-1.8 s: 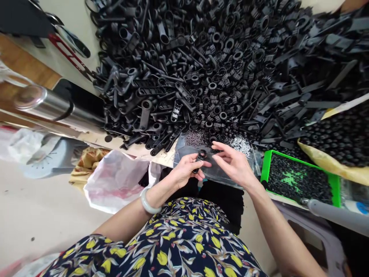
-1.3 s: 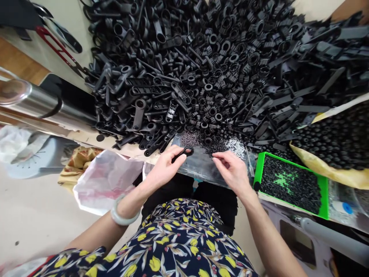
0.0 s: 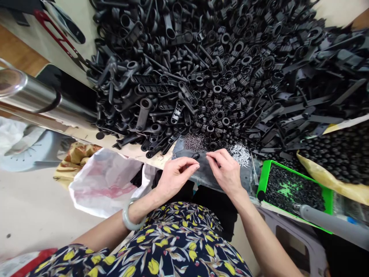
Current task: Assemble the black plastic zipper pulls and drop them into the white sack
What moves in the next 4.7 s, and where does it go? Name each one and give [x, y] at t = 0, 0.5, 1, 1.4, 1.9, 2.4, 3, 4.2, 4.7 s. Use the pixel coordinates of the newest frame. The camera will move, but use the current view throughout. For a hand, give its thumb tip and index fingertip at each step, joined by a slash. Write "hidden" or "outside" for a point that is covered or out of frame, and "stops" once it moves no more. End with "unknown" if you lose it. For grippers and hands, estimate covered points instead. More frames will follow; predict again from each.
left hand: [199, 166]/[198, 167] [202, 161]/[202, 167] [214, 173]/[211, 177] [214, 169]/[213, 174] [213, 167]/[212, 173] [217, 164]/[215, 166] [215, 164]/[213, 167] [198, 163]/[198, 162] [203, 164]/[198, 155]
right hand: [209, 158]/[205, 156] [211, 164]/[207, 162] [214, 177]/[211, 174] [219, 173]/[218, 172] [216, 172]/[212, 169] [217, 168]/[215, 163] [215, 168]/[213, 162] [217, 171]/[216, 168] [214, 175]/[214, 172]

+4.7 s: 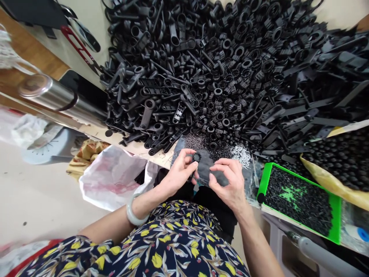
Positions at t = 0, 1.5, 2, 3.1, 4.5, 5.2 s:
left hand: [201, 162]/[197, 154] [200, 174]/[198, 151] [200, 174]/[198, 152] [199, 169]/[201, 154] [198, 170]/[200, 153] [198, 172]/[199, 152]
right hand: [213, 173]/[212, 170] [204, 168]/[201, 166] [204, 168]/[201, 166] [203, 169]/[200, 165] [203, 168]/[200, 163] [204, 166]/[203, 168]

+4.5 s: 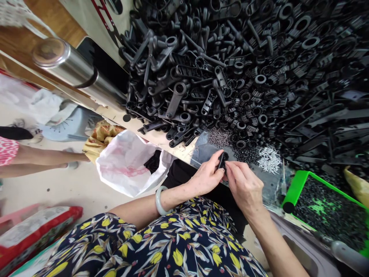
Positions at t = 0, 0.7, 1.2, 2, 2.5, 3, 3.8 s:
black plastic zipper pull with ring end: [222, 160] [221, 161] [221, 159] [221, 159] [227, 166] [231, 161] [231, 155]
left hand: [223, 170]/[224, 150] [222, 172]/[224, 149] [224, 171]/[225, 149] [224, 176]/[226, 152] [238, 170]/[234, 158] [243, 164]/[239, 152] [244, 161]/[233, 140]
right hand: [229, 169]/[225, 163] [229, 166]/[227, 168] [229, 166]/[231, 168] [228, 174]/[223, 170] [308, 175]/[298, 167] [293, 155]/[291, 155] [237, 178]/[237, 170]

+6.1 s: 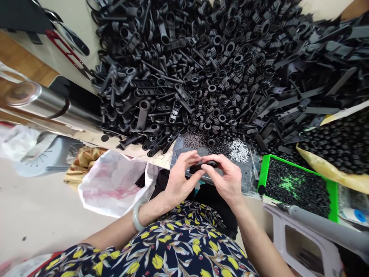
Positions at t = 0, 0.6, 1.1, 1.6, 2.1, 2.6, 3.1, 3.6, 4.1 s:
black plastic zipper pull with ring end: [201, 165] [209, 163] [205, 171] [210, 159] [210, 169] [207, 166] [208, 164] [212, 161] [212, 161]
left hand: [203, 170]/[197, 152] [205, 171]/[212, 162] [212, 184]/[217, 163] [205, 171]/[207, 164] [194, 171]/[197, 156] [207, 168]/[211, 162] [205, 166]/[212, 162] [209, 162]/[213, 160] [209, 163]/[211, 160]
right hand: [205, 165]/[204, 161] [205, 166]/[200, 160] [200, 175]/[195, 177] [206, 160]/[200, 159] [205, 170]/[199, 160] [232, 162]/[232, 157] [241, 162]/[239, 162] [235, 138]/[234, 138] [216, 164]/[213, 159]

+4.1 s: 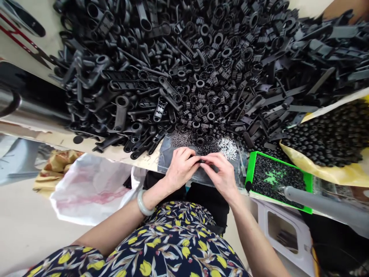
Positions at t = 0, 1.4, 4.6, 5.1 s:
black plastic zipper pull with ring end: [201, 161] [200, 162] [190, 159] [190, 159]
right hand: [205, 164]/[202, 159] [201, 163]/[200, 162] [230, 214]/[224, 213] [235, 169]/[229, 168]

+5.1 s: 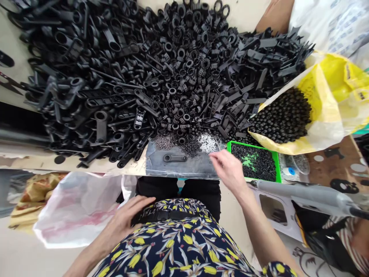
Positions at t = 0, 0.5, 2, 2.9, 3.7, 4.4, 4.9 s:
left hand: [145, 220]/[154, 202] [159, 204]/[159, 201] [189, 204]/[183, 206] [212, 211]/[203, 212] [167, 203]/[164, 202] [164, 209]/[162, 209] [173, 200]/[169, 203]
right hand: [211, 158]/[207, 159] [184, 207]/[185, 210] [205, 215]/[203, 214] [223, 187]/[219, 181] [222, 214]/[217, 207] [192, 196]/[187, 195] [211, 157]/[207, 157]

